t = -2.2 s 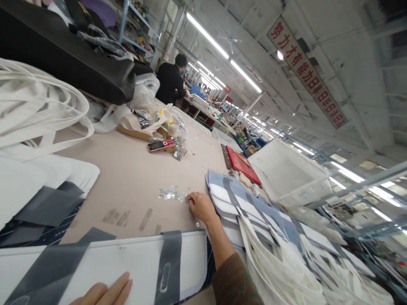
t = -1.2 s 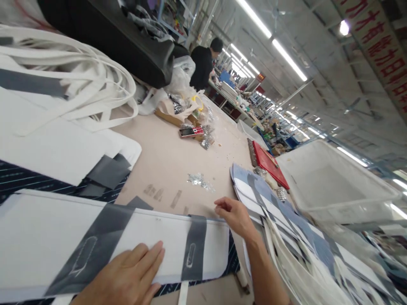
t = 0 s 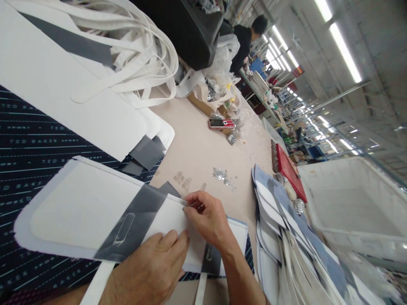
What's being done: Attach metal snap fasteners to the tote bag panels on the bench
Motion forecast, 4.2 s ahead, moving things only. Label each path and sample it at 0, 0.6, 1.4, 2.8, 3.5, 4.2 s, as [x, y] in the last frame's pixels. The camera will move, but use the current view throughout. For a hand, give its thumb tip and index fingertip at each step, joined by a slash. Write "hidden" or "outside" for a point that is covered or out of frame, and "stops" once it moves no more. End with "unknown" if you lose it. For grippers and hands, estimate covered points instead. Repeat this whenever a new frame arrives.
cream-handled snap setting tool: hidden hidden hidden [252, 260] [296, 267] [210, 210]
left hand: [188, 265]/[187, 249] [182, 268]/[185, 252] [184, 267]/[185, 250] [156, 230]/[180, 226] [170, 218]/[184, 217] unknown
right hand: [189, 210]/[183, 204] [189, 209]/[182, 206] [188, 208]/[179, 203] [249, 271]/[248, 239] [308, 269]/[303, 253] [241, 191]/[228, 204]

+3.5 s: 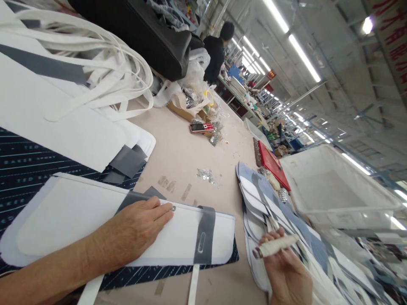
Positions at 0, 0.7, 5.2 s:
white tote panel with straps and navy lining: [127, 227] hidden [319, 252]
cream-handled snap setting tool: [275, 247] [195, 208] hidden
right hand: [282, 244]/[279, 232] [219, 185]/[210, 199] [247, 218]/[244, 210]

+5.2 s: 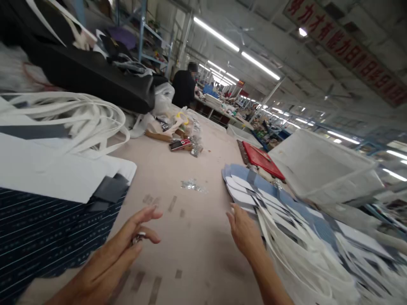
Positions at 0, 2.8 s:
white tote panel with straps and loose gray strip: [41, 169] [79, 244]
left hand: [131, 240]/[148, 210] [108, 186]/[103, 192]
right hand: [233, 213]/[232, 207] [180, 223]/[180, 225]

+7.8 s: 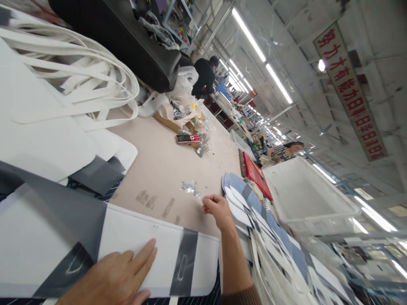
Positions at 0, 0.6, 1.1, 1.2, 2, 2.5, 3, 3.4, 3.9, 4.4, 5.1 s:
white tote panel with straps and loose gray strip: hidden [96, 244] [91, 246] [90, 247] [93, 244] [95, 249] [97, 250] [95, 248] [96, 254] [115, 245] [96, 249]
cream-handled snap setting tool: hidden [227, 246] [227, 246] [227, 246] [227, 246] [227, 246] [227, 246] [227, 246] [229, 236] [234, 234] [180, 226]
small metal snap washer: [203, 204] [159, 227] [156, 223] [156, 224] [157, 224] [157, 224] [155, 222] [158, 224] [159, 226] [157, 225] [158, 229]
right hand: [202, 199]/[203, 203] [161, 229]/[159, 231] [164, 228]/[158, 229] [162, 227]/[159, 228] [163, 228]/[159, 227] [161, 229]/[159, 227] [161, 229]/[158, 229] [163, 230]/[156, 230] [223, 228]/[223, 224] [231, 240]/[231, 232] [209, 207]/[204, 211]

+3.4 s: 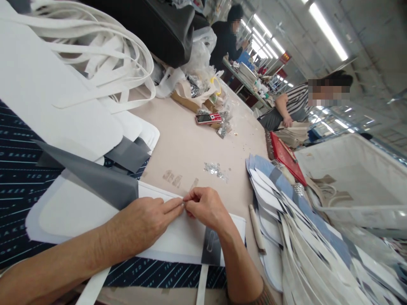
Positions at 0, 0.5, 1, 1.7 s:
white tote panel with straps and loose gray strip: [134, 216] [135, 220] [150, 215] [135, 216]
cream-handled snap setting tool: [257, 229] [257, 218] [261, 216] [206, 204]
right hand: [190, 206]/[183, 205] [250, 209]/[249, 205] [258, 221]/[258, 214] [235, 188]/[229, 192]

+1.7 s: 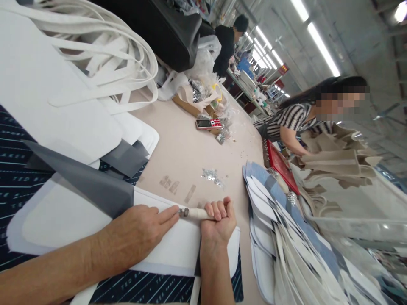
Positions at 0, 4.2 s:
white tote panel with straps and loose gray strip: [127, 225] [283, 188]
left hand: [153, 223]/[177, 217] [173, 231]/[179, 201]
right hand: [232, 197]/[226, 201] [338, 234]/[326, 234]

